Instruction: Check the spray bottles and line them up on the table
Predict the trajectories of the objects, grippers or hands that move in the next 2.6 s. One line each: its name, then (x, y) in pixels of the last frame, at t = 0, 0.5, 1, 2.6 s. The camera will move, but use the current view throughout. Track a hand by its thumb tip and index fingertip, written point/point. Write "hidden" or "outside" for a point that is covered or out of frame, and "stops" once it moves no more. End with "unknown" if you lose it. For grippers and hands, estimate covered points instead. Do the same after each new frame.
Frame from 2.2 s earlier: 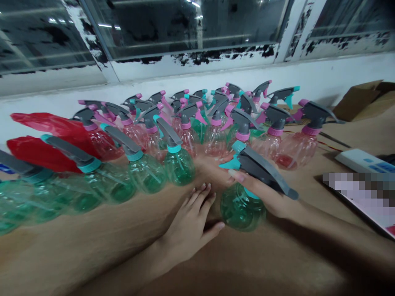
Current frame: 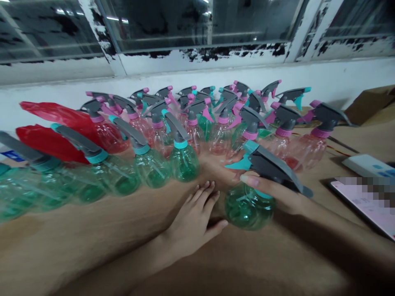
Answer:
right hand: (243, 179)/(233, 178) (242, 177)/(231, 179) (241, 177)/(227, 173) (241, 172)/(242, 180)

